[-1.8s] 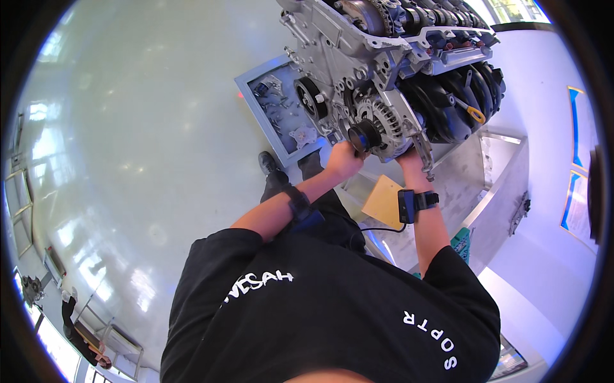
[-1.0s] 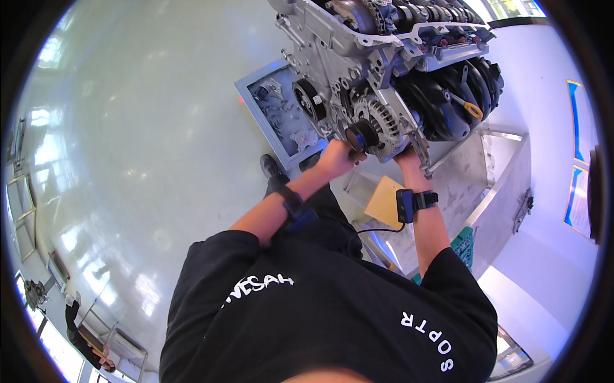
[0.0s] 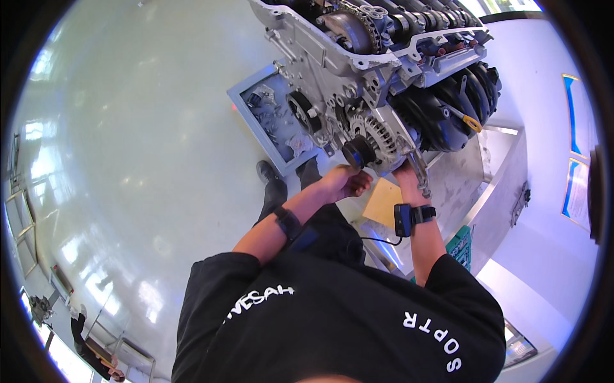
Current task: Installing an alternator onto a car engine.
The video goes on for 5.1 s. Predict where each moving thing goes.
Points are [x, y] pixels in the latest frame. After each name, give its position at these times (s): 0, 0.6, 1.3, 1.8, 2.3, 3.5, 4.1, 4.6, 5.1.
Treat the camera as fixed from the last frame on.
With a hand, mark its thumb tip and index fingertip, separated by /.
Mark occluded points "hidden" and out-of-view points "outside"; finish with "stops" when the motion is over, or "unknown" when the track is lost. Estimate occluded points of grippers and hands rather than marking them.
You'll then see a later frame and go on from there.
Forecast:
left hand: [361, 167]/[366, 176] [356, 164]/[356, 169] [352, 160]/[350, 161] [354, 163]/[360, 165] [301, 187]/[296, 192] [338, 164]/[331, 155] [327, 167]/[328, 163] [322, 168]/[337, 160] [460, 182]/[453, 178]
right hand: [416, 133]/[398, 125] [414, 133]/[399, 126] [413, 130]/[397, 121] [412, 131]/[397, 122] [395, 165]/[389, 156] [373, 161]/[368, 156] [362, 149]/[359, 135] [375, 148]/[376, 133] [314, 194]/[309, 191]

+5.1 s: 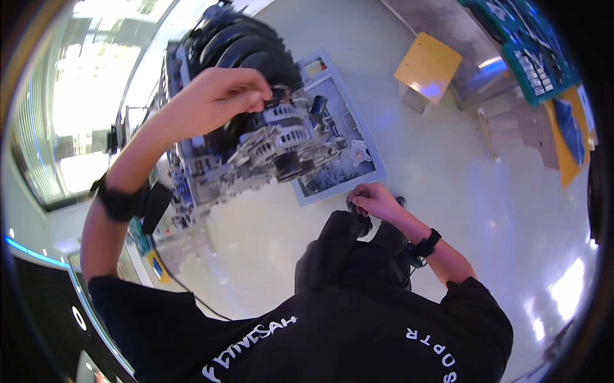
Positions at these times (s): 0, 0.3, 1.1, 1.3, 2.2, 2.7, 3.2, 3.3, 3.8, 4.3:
left hand: [260, 98]/[266, 101] [334, 119]/[331, 117] [323, 123]/[309, 117] [329, 126]/[315, 117] [305, 125]/[303, 124] [308, 125]/[306, 125] [305, 118]/[307, 126] stops
right hand: [353, 194]/[351, 196] [338, 170]/[335, 168] [317, 150]/[318, 151] [320, 142]/[321, 149] [310, 151]/[312, 154] [311, 152]/[314, 154] [313, 151]/[315, 157] [313, 151]/[314, 156] [315, 148]/[307, 155] [316, 151]/[312, 158]

